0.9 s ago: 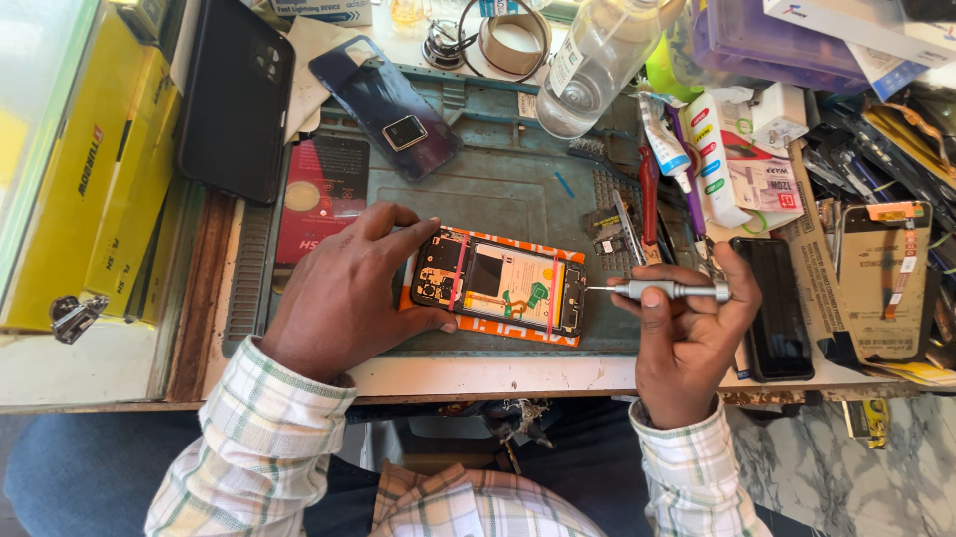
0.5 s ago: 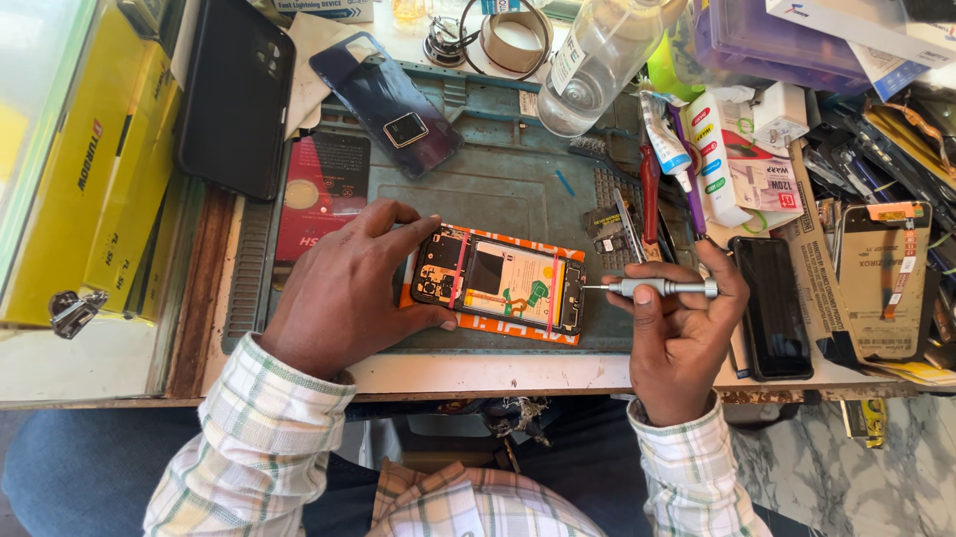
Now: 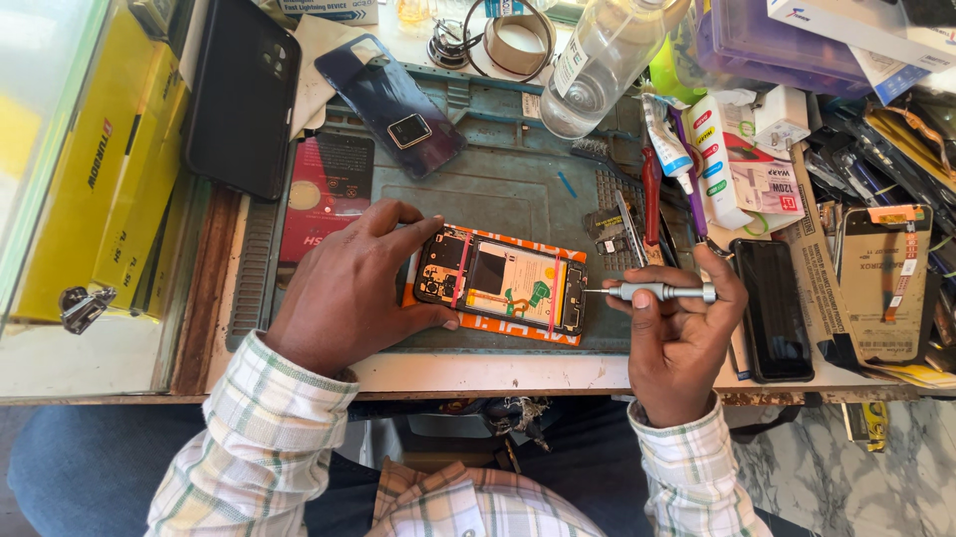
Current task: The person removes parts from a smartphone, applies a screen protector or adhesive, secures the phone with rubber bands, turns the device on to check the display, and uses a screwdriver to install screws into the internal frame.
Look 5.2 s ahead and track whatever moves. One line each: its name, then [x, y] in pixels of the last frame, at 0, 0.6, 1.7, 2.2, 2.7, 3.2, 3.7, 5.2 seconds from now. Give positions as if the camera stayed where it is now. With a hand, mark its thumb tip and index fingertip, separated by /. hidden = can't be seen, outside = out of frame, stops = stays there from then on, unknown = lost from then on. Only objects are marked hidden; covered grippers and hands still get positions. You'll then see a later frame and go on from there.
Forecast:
silver precision screwdriver: [653, 292] [629, 269] [639, 277] [642, 271] [645, 270] [727, 283] [714, 286] [698, 277]
right hand: [637, 295]/[700, 247] [615, 281]/[648, 215] [617, 284]/[645, 226] [624, 284]/[657, 221] [625, 279]/[675, 217] [708, 280]/[798, 252] [705, 280]/[771, 243] [674, 274]/[745, 235]

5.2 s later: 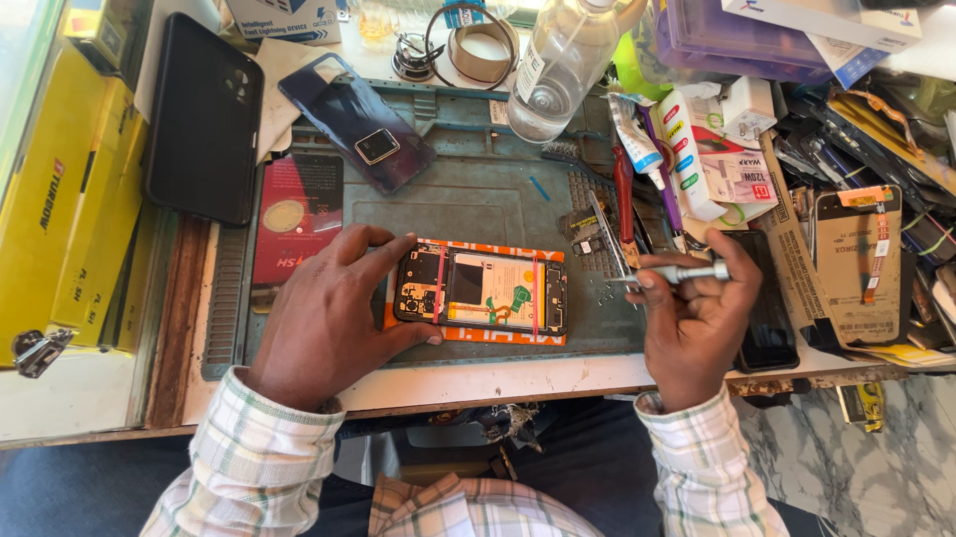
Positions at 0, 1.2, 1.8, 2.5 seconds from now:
silver precision screwdriver: [669, 274] [619, 310] stops
right hand: [647, 273]/[711, 231] [602, 317]/[653, 262] stops

